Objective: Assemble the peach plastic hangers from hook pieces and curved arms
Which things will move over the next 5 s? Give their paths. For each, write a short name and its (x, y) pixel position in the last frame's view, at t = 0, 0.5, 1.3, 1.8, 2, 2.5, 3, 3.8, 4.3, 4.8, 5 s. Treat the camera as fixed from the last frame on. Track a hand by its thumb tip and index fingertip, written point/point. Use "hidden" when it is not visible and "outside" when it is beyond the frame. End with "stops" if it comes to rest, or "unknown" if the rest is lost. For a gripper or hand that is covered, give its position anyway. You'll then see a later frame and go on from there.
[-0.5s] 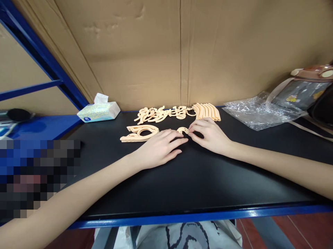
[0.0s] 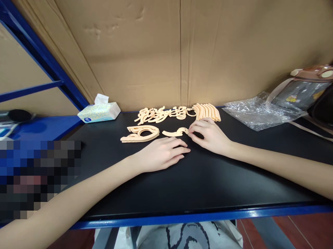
peach curved hanger arm: (198, 112) (198, 112) (198, 113) (199, 114) (201, 121) (187, 134) (185, 138) stops
left hand: (183, 156)/(190, 152) (182, 156)/(190, 152) (182, 156)/(190, 153) (182, 156)/(190, 152) (180, 151)/(187, 145) (174, 137)/(177, 133) (175, 139)/(176, 138) stops
right hand: (191, 134)/(189, 136) (199, 115)/(199, 120) (204, 117)/(199, 114) (204, 115)/(201, 114) (202, 121)/(200, 120) (200, 136)/(195, 139) (195, 140)/(196, 139) (197, 140)/(198, 142) (196, 141)/(197, 142) (220, 102)/(221, 101) (216, 107)/(219, 106)

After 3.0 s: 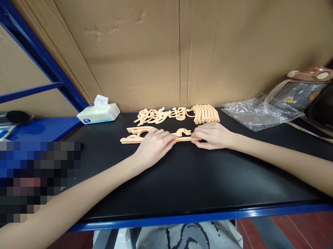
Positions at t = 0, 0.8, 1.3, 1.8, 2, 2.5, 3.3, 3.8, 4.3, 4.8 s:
peach curved hanger arm: (216, 113) (216, 113) (216, 113) (216, 113) (216, 113) (218, 112) (197, 110) (182, 140) (185, 145) (185, 144)
left hand: (175, 140)/(176, 139) (176, 142)/(177, 141) (175, 141)/(176, 141) (176, 142)/(177, 141) (176, 142)/(177, 141) (176, 142)/(177, 141) (168, 137)/(173, 136) (179, 143)/(174, 138) (180, 147)/(176, 146) (178, 146)/(180, 138)
right hand: (194, 141)/(196, 140) (197, 141)/(198, 143) (196, 141)/(196, 143) (219, 103)/(220, 102) (215, 108)/(218, 107) (216, 112)/(218, 109) (203, 119)/(201, 111) (194, 147)/(188, 147) (192, 146)/(192, 146) (191, 146)/(188, 142)

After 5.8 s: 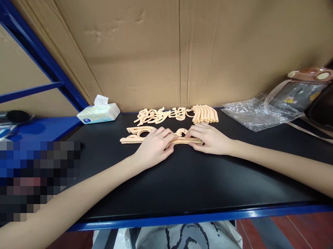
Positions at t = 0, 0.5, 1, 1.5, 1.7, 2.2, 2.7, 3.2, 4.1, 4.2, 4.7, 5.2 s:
peach C-shaped hanger hook: hidden hidden hidden hidden hidden hidden (184, 123) (186, 139) (188, 148) (188, 149) (188, 150) (191, 141)
left hand: (173, 143)/(177, 140) (173, 142)/(177, 139) (174, 143)/(177, 139) (175, 133)/(175, 130) (174, 119)/(174, 120) (173, 115)/(172, 118) (180, 126)/(175, 128) (181, 146)/(177, 148) (185, 155)/(179, 155) (184, 155)/(179, 155) (186, 158)/(178, 156) (183, 153)/(183, 149)
right hand: (191, 143)/(188, 141) (191, 144)/(188, 141) (191, 143)/(188, 141) (190, 145)/(188, 141) (191, 143)/(188, 140) (191, 142)/(189, 140) (191, 142)/(189, 140) (190, 142)/(190, 140) (191, 143)/(188, 142) (191, 144)/(189, 143) (191, 145)/(189, 143) (194, 135)/(188, 134)

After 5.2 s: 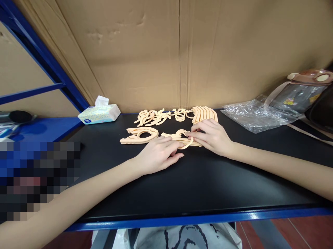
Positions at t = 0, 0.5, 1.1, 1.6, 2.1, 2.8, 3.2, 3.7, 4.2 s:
peach curved hanger arm: (185, 143) (187, 144) (190, 153) (188, 153) (183, 156) (167, 149) (159, 149) (163, 145) (169, 145)
peach C-shaped hanger hook: (190, 142) (190, 120) (191, 123) (191, 123) (190, 124) (190, 124) (190, 124) (191, 125) (192, 122)
left hand: (182, 155)/(182, 150) (182, 154)/(185, 151) (183, 158)/(189, 150) (176, 151)/(173, 152) (180, 140)/(179, 142) (166, 126)/(171, 132) (171, 128)/(176, 128) (179, 147)/(174, 144) (180, 148)/(179, 145)
right hand: (193, 136)/(187, 135) (191, 128)/(190, 127) (191, 128)/(189, 126) (191, 128)/(190, 126) (191, 129)/(190, 127) (190, 130)/(190, 127) (190, 130)/(190, 128) (190, 131)/(190, 129) (192, 130)/(194, 131)

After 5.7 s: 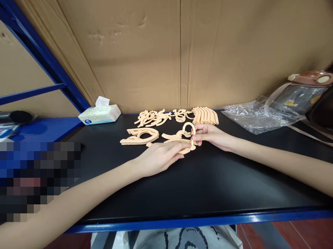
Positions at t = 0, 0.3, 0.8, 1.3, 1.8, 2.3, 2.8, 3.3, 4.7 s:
right hand: (191, 138)/(193, 137) (191, 141)/(193, 140) (191, 140)/(194, 139) (190, 141)/(194, 140) (191, 140)/(192, 136) (191, 140)/(193, 136) (186, 138)/(185, 133) stops

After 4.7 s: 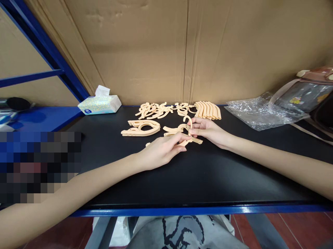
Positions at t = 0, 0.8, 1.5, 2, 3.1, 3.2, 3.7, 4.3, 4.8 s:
peach curved hanger arm: (195, 140) (195, 140) (195, 140) (195, 140) (189, 137) (187, 137) (187, 139) (186, 144) (186, 136)
peach curved hanger arm: (176, 144) (176, 144) (174, 145) (173, 145) (170, 151) (167, 151) (159, 151) stops
peach C-shaped hanger hook: (190, 123) (190, 123) (192, 123) (193, 124) (188, 124) (186, 123) (176, 122) (175, 123) (177, 124)
left hand: (184, 148)/(190, 140) (185, 148)/(191, 141) (185, 145)/(186, 137) (184, 145)/(184, 139) (186, 141)/(179, 145) (185, 140)/(179, 144) (179, 135)/(176, 140) (180, 137)/(177, 137) (182, 137)/(182, 139)
right hand: (189, 132)/(189, 127) (189, 132)/(187, 127) (188, 131)/(190, 124) (187, 132)/(191, 126) (187, 139)/(183, 139) (189, 138)/(183, 139) (195, 137)/(188, 139) (190, 135)/(186, 136) (184, 142)/(185, 142)

